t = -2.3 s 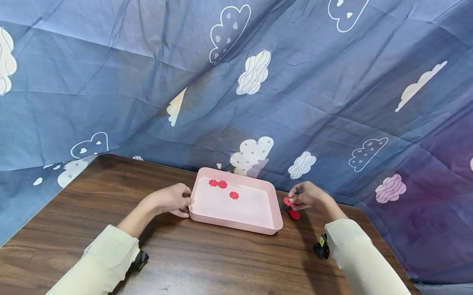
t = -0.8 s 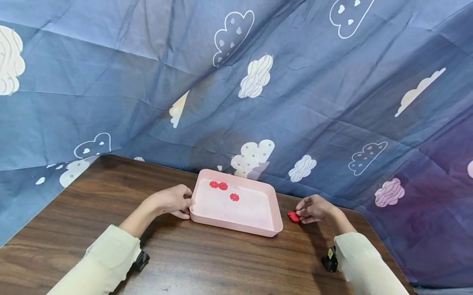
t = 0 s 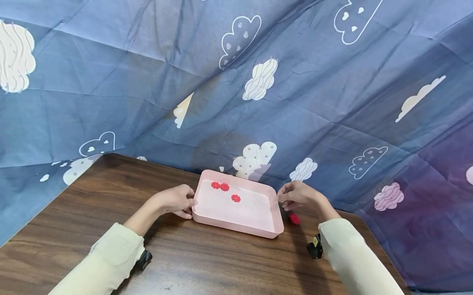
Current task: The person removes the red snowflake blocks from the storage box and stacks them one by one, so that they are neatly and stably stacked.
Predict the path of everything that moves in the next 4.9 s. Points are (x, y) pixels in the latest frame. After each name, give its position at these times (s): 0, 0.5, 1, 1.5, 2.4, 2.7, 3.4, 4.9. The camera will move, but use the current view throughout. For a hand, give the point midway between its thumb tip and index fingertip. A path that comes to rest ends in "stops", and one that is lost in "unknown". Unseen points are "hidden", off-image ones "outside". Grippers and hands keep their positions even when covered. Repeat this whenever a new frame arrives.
red snowflake block: (236, 198) (236, 198) (236, 198) (236, 200) (239, 201) (240, 200) (252, 198) (296, 208)
right hand: (285, 199) (266, 194) (248, 192) (239, 196) (243, 199) (246, 198) (258, 196) (305, 207)

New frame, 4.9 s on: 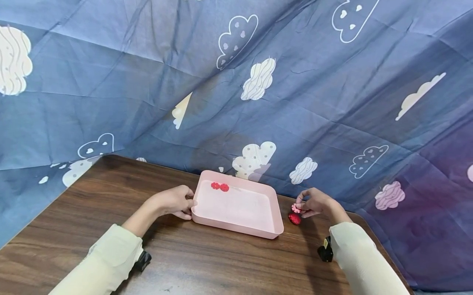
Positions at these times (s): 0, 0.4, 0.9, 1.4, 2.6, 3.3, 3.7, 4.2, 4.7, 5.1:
red snowflake block: (225, 188) (225, 188) (225, 188) (225, 188) (225, 188) (225, 188) (224, 188) (230, 197) (237, 195) (250, 195)
right hand: (305, 206) (306, 214) (305, 215) (297, 203) (243, 181) (230, 191) (230, 191) (235, 195) (245, 192) (258, 193)

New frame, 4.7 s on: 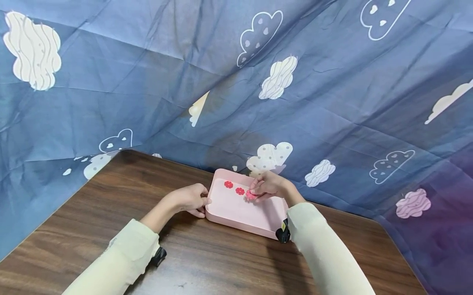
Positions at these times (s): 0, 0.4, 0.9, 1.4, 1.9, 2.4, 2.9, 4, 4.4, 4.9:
red snowflake block: (251, 195) (264, 196) (284, 199) (307, 209) (310, 220) stops
right hand: (259, 193) (272, 194) (290, 197) (315, 208) (321, 218) (321, 216) (308, 203) (262, 194) (251, 195) (250, 197)

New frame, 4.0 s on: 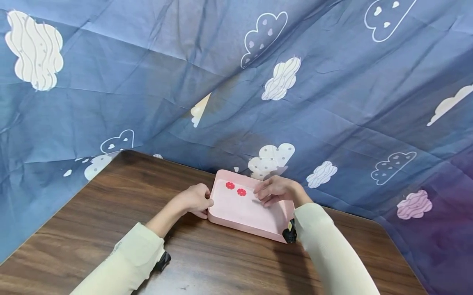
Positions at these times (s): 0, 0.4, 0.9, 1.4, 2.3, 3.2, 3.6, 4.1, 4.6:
red snowflake block: (242, 192) (242, 192) (242, 192) (242, 192) (243, 198) (263, 196) (282, 199) (307, 207) (314, 219)
right hand: (263, 195) (252, 196) (251, 198) (251, 197) (252, 201) (272, 196) (291, 198) (316, 207) (326, 218)

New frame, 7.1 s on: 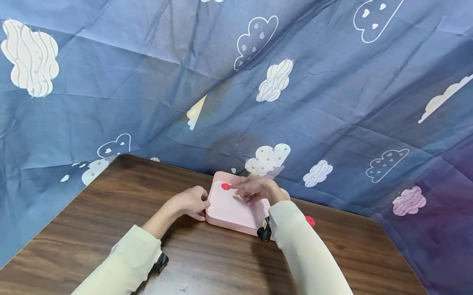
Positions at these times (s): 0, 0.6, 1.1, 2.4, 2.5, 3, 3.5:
red snowflake block: (225, 186) (225, 186) (217, 194) (239, 191) (245, 192) (277, 194) (307, 208)
right hand: (242, 191) (232, 192) (225, 196) (247, 192) (253, 193) (284, 195) (312, 208)

